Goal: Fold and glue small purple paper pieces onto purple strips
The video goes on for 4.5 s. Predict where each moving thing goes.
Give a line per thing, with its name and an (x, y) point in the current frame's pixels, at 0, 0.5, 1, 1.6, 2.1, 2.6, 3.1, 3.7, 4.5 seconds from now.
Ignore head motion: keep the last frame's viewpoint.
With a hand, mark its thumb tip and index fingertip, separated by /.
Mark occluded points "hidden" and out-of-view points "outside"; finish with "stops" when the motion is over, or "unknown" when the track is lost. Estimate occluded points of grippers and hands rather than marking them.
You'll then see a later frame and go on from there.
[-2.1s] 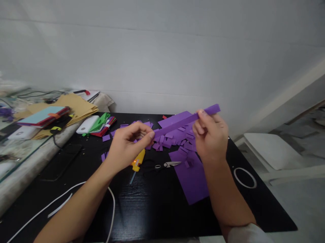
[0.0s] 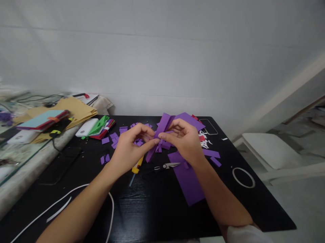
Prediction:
long folded purple paper strip: (158, 136) (158, 141) (158, 142) (163, 139) (145, 130) (155, 151) (158, 145) (152, 140) (154, 131)
left hand: (159, 140)/(154, 136) (159, 140)/(151, 130) (161, 142)/(154, 130) (157, 148)/(165, 145) (151, 130)/(149, 132) (151, 135)/(155, 133) (147, 136)/(162, 134) (156, 139)/(157, 127) (147, 133)/(138, 129)
right hand: (157, 136)/(165, 129) (156, 137)/(160, 131) (156, 136)/(160, 128) (160, 132)/(161, 125) (153, 141)/(148, 130) (148, 144)/(149, 145) (160, 126)/(155, 134) (152, 145)/(152, 139) (163, 130)/(166, 125)

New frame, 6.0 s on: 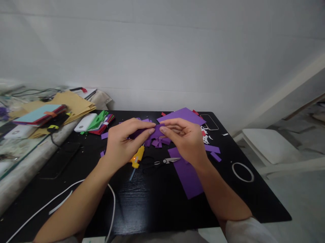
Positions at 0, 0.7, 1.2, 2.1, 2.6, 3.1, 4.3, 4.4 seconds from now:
long folded purple paper strip: (156, 130) (156, 131) (156, 124) (156, 125) (153, 143) (153, 138) (143, 125) (144, 125)
left hand: (154, 131)/(158, 127) (154, 131)/(156, 127) (148, 125)/(140, 116) (143, 122)/(142, 118) (156, 141)/(152, 144) (156, 133)/(151, 135) (127, 114)/(127, 116) (126, 114)/(126, 115)
right hand: (159, 129)/(160, 124) (162, 127)/(162, 125) (172, 119)/(172, 116) (169, 119)/(169, 117) (158, 131)/(156, 129) (157, 129)/(161, 129) (158, 134)/(162, 137) (159, 132)/(163, 133)

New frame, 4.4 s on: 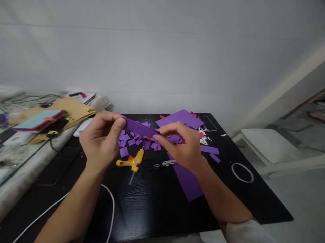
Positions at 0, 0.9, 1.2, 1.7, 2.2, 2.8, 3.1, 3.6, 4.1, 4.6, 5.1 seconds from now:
long folded purple paper strip: (141, 128) (143, 126) (143, 126) (151, 130) (162, 161) (166, 188) (167, 191) (169, 195) (171, 200) (170, 195) (172, 196)
left hand: (124, 118)/(123, 120) (123, 117)/(122, 119) (125, 118)/(124, 120) (134, 125)/(134, 128) (157, 161)/(155, 165) (166, 175)/(163, 177) (167, 176)/(164, 181) (167, 179)/(166, 183) (166, 184)/(167, 187) (167, 179)/(167, 184) (166, 181)/(166, 185)
right hand: (156, 135)/(160, 136) (158, 132)/(168, 122) (159, 129)/(160, 125) (166, 126)/(167, 126) (166, 149)/(167, 147) (166, 173)/(168, 174) (167, 177)/(169, 178) (168, 181)/(171, 181) (171, 184)/(172, 184) (169, 180)/(172, 180) (169, 182)/(171, 183)

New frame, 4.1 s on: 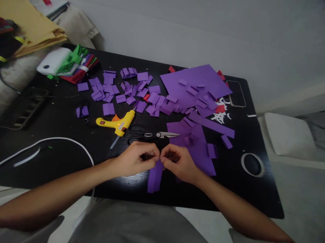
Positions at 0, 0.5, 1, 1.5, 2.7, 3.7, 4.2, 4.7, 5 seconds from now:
long folded purple paper strip: (155, 176) (155, 172) (158, 173) (159, 171) (154, 168) (156, 166) (159, 163) stops
left hand: (154, 158)/(154, 162) (157, 154)/(155, 159) (154, 156)/(153, 161) (151, 151)/(148, 156) (151, 149)/(148, 154) (153, 145)/(157, 141) (152, 150)/(157, 146) stops
right hand: (160, 160)/(161, 160) (158, 156)/(162, 156) (158, 158)/(160, 159) (159, 154)/(161, 156) (160, 158)/(158, 148) (162, 151)/(160, 147) (162, 150)/(164, 146) (162, 152)/(161, 146) (162, 152)/(161, 145)

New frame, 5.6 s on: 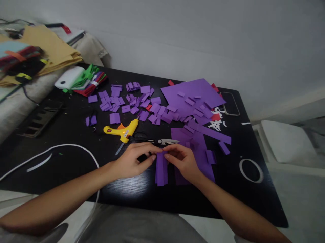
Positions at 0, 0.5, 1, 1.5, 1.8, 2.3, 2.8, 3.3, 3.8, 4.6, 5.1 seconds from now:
long folded purple paper strip: (161, 168) (161, 166) (161, 166) (160, 165) (158, 160) (159, 160) (159, 161) (158, 160) (159, 161) (158, 165) (156, 164)
small purple paper piece: hidden hidden (100, 104) (115, 106) (148, 136) (159, 149) (161, 150) (161, 150) (161, 151) (160, 152) (159, 150)
left hand: (155, 156)/(163, 152) (131, 126)/(132, 125) (107, 109)/(102, 105) (118, 113)/(116, 110) (147, 141)/(158, 135) (156, 152)/(168, 144) (157, 147)/(161, 142) (158, 150)/(159, 146) (159, 150)/(159, 146) (159, 148)/(157, 146) (159, 146)/(157, 144)
right hand: (163, 155)/(163, 151) (164, 154)/(162, 147) (164, 154)/(162, 147) (164, 154)/(163, 146) (163, 151)/(167, 143) (165, 151)/(166, 145) (163, 152)/(166, 147) (164, 151)/(166, 147) (165, 152)/(166, 147) (166, 154)/(164, 151) (163, 161)/(162, 147)

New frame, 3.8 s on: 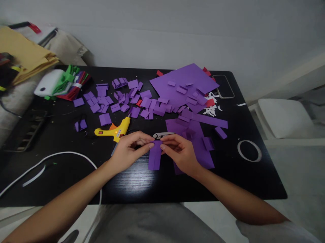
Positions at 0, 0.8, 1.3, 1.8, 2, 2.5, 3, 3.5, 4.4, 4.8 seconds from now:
long folded purple paper strip: (155, 156) (154, 161) (153, 160) (152, 163) (154, 164) (152, 163) (151, 164) (148, 155) (150, 147) (151, 147)
left hand: (154, 145)/(153, 141) (154, 143)/(152, 141) (153, 141)/(151, 139) (154, 143)/(151, 141) (153, 145)/(152, 142) (152, 145)/(153, 141) (152, 146)/(155, 141) (153, 145)/(152, 141) (158, 153)/(156, 143) (156, 153)/(157, 145)
right hand: (159, 146)/(161, 141) (161, 148)/(159, 146) (158, 156)/(156, 142) (159, 159)/(158, 137) (160, 155)/(158, 139) (160, 154)/(159, 142) (160, 153)/(158, 145) (157, 155)/(159, 148) (159, 155)/(162, 145) (158, 156)/(164, 143)

